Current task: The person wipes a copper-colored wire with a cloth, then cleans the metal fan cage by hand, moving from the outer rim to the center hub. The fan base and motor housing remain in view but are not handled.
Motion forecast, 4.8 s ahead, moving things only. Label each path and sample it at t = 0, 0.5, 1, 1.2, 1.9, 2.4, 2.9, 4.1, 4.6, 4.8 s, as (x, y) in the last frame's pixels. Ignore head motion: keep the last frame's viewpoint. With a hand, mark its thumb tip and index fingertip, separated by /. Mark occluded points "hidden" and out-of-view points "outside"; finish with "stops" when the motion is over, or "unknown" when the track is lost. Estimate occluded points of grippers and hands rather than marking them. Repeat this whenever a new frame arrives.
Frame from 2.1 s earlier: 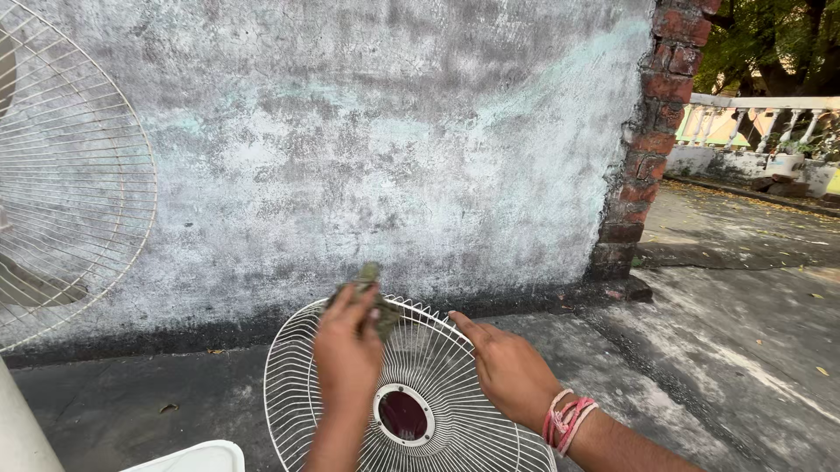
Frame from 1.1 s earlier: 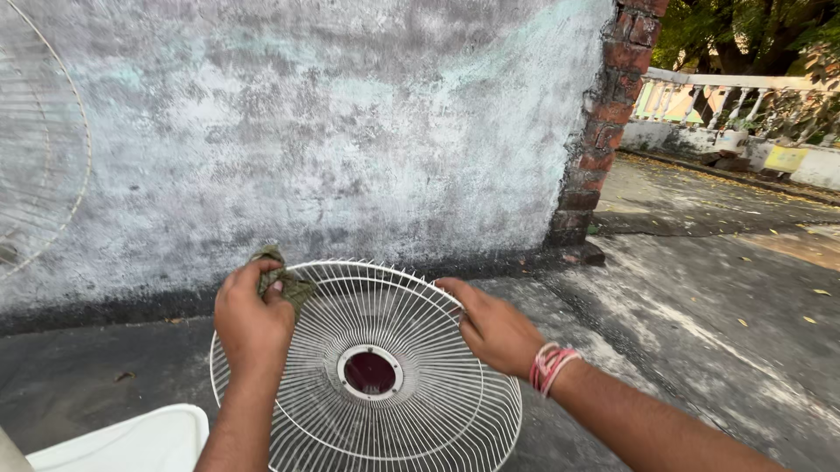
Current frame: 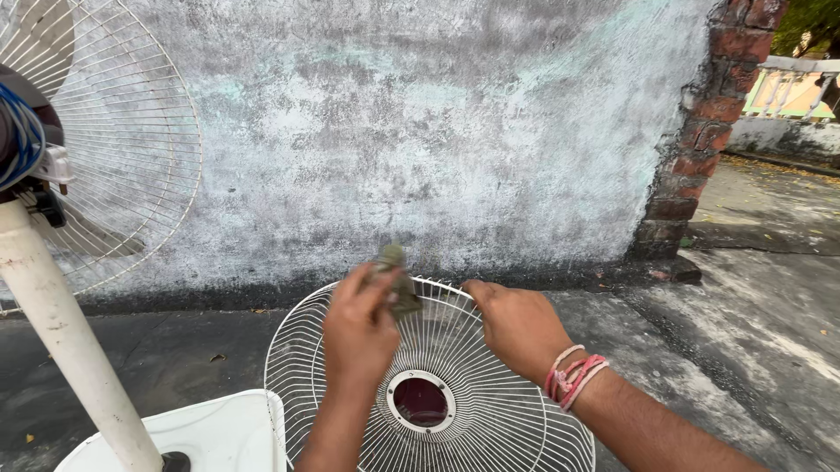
white wire fan grille with maroon hub: (421, 397) (418, 401) (420, 398) (430, 393) (421, 445) outside outside outside outside outside
olive green cloth: (396, 281) (364, 281) (311, 307) (288, 372) (296, 412) (450, 407) (508, 415) (516, 464) (490, 422) (520, 461)
left hand: (379, 302)/(392, 272) (358, 298)/(367, 270) (308, 322)/(302, 296) (278, 380)/(268, 354) (285, 412)/(277, 382) (439, 400)/(421, 393) (517, 421)/(499, 409) outside/(507, 453) (498, 437)/(486, 419) (524, 471)/(514, 451)
right hand: (495, 314)/(472, 284) (492, 310)/(472, 284) (500, 308)/(481, 286) (521, 310)/(504, 290) (528, 387)/(515, 375) (533, 424)/(526, 423) (531, 410)/(509, 421) (520, 424)/(499, 414) (538, 444)/(508, 442) (528, 447)/(505, 451)

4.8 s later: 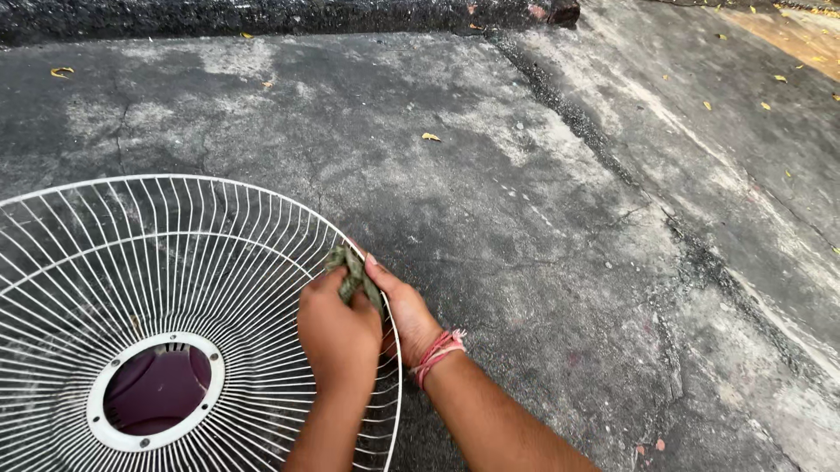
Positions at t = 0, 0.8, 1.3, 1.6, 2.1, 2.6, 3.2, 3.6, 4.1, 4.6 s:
white wire fan grille with maroon hub: (160, 371) (179, 365) (176, 359) (174, 353) (181, 356) (188, 355) (192, 384) (190, 385) (184, 384) (184, 377)
olive green cloth: (354, 278) (379, 305) (368, 284) (364, 274) (363, 284) (380, 308) (348, 256) (336, 277) (345, 268) (368, 280)
left hand: (359, 290)/(346, 268) (379, 315)/(371, 285) (365, 295)/(355, 274) (366, 268)/(343, 250) (364, 304)/(354, 279) (378, 331)/(370, 295) (359, 256)/(342, 243) (335, 293)/(332, 261) (339, 302)/(340, 276) (369, 299)/(366, 268)
right hand: (369, 259)/(340, 268) (383, 254)/(359, 236) (382, 248)/(357, 236) (385, 247)/(356, 252) (384, 247)/(360, 232) (382, 246)/(359, 233) (383, 253)/(351, 258) (380, 258)/(355, 247) stops

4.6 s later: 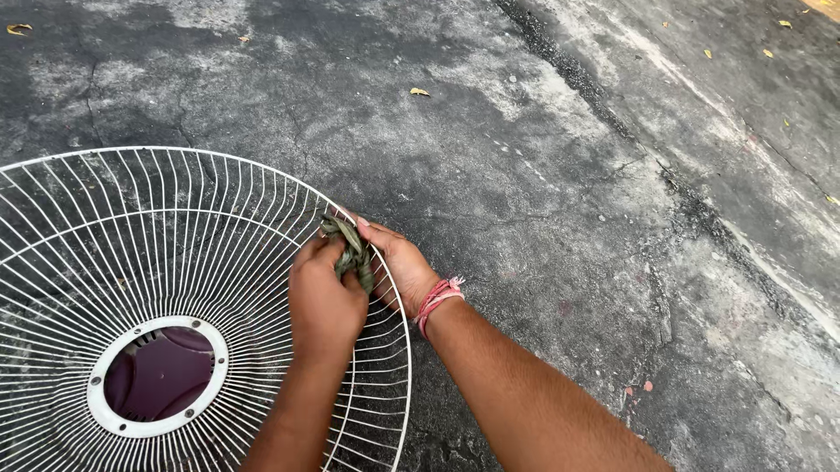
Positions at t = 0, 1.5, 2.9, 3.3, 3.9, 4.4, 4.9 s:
white wire fan grille with maroon hub: (161, 358) (181, 358) (178, 349) (176, 355) (180, 361) (172, 363) (168, 357)
olive green cloth: (349, 249) (322, 215) (346, 224) (340, 242) (299, 207) (295, 239) (317, 226)
left hand: (351, 268)/(346, 236) (316, 249)/(324, 212) (344, 269)/(354, 215) (329, 296)/(356, 253) (307, 239)/(299, 181) (282, 276)/(309, 239) (318, 270)/(328, 215)
right hand: (362, 223)/(338, 221) (365, 220)/(343, 213) (369, 211)/(345, 215) (362, 206)/(332, 213) (355, 232)/(326, 216) (357, 244)/(334, 221) (357, 239)/(335, 223)

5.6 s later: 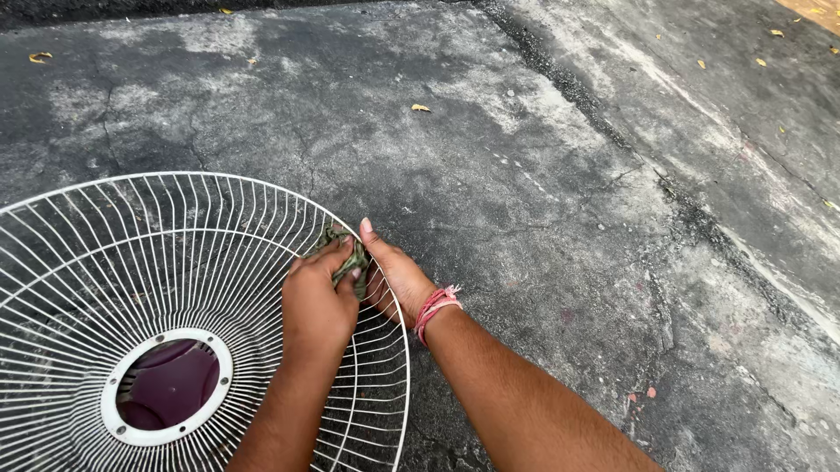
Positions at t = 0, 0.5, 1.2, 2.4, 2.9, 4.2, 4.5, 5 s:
olive green cloth: (344, 257) (341, 277) (343, 273) (301, 219) (294, 234) (249, 192) (230, 190) (241, 209)
left hand: (352, 271)/(350, 239) (331, 291)/(348, 271) (334, 309)/(356, 277) (290, 256)/(320, 224) (300, 279)/(327, 249) (256, 221)/(240, 177) (252, 225)/(234, 181) (239, 258)/(265, 214)
right hand: (366, 219)/(334, 240) (366, 225)/(335, 235) (365, 217)/(328, 234) (360, 277)/(338, 233) (360, 277)/(339, 236) (348, 281)/(340, 245) (336, 262)/(328, 228) (343, 278)/(320, 222)

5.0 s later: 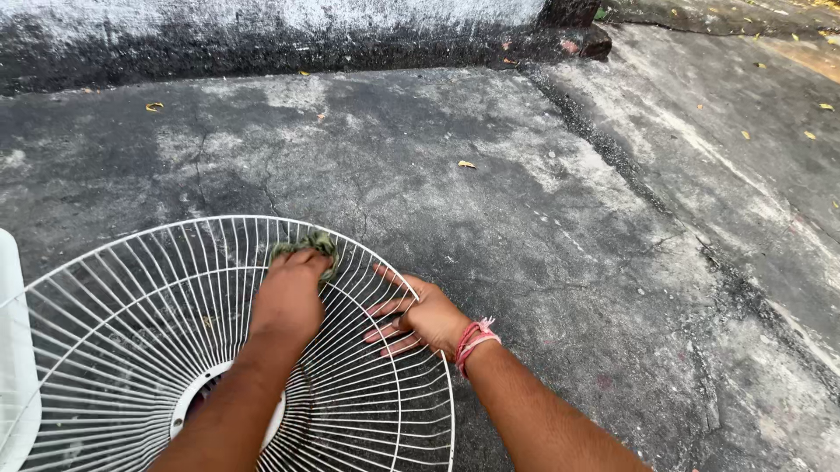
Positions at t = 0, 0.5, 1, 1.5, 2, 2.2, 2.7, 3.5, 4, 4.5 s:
olive green cloth: (310, 250) (309, 255) (330, 233) (327, 263) (264, 232) (275, 234) (290, 255) (319, 234) (338, 267) (321, 256)
left hand: (302, 296)/(329, 257) (306, 293)/(334, 257) (319, 260)/(346, 245) (316, 302)/(349, 280) (276, 276)/(280, 233) (277, 284)/(301, 236) (279, 283)/(310, 262) (311, 264)/(334, 245) (324, 305)/(349, 287) (309, 273)/(316, 251)
right hand: (394, 325)/(377, 268) (396, 327)/(374, 272) (392, 323)/(374, 268) (393, 324)/(371, 271) (397, 296)/(394, 263) (392, 304)/(376, 271) (385, 302)/(368, 268) stops

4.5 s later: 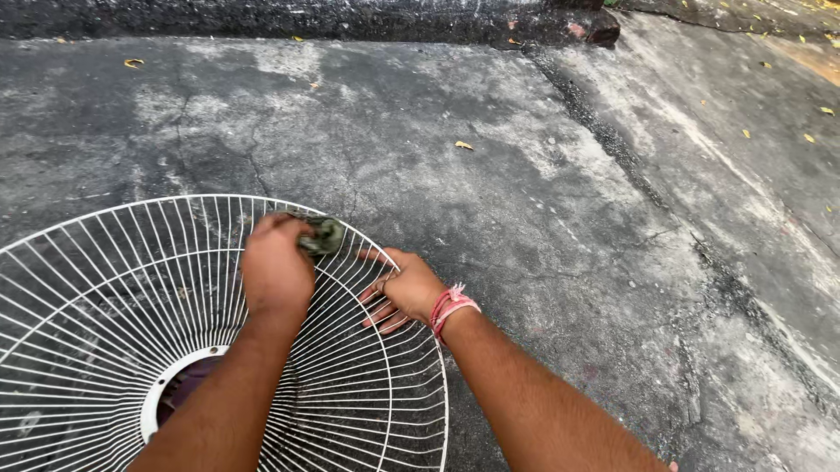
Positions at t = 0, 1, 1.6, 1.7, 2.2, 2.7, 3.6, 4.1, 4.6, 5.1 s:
white wire fan grille with maroon hub: (202, 380) (211, 380) (215, 378) (219, 374) (222, 387) (221, 382) (222, 382) (230, 383) (233, 385) (234, 377)
olive green cloth: (312, 233) (365, 260) (314, 230) (316, 216) (321, 238) (338, 235) (336, 248) (299, 234) (300, 216) (309, 235)
left hand: (299, 250)/(308, 228) (334, 280)/(362, 265) (288, 261)/(302, 228) (292, 243)/(306, 212) (295, 272)/(319, 250) (318, 247)/(346, 235) (337, 278)/(358, 259) (306, 267)/(325, 238) (304, 252)/(325, 229) (295, 256)/(325, 241)
right hand: (379, 283)/(360, 251) (377, 282)/(365, 265) (382, 270)/(382, 239) (382, 277)/(377, 241) (385, 284)/(363, 249) (386, 282)/(374, 249) (386, 285)/(369, 267) (377, 259)/(380, 229) (393, 284)/(371, 252) (393, 284)/(369, 251)

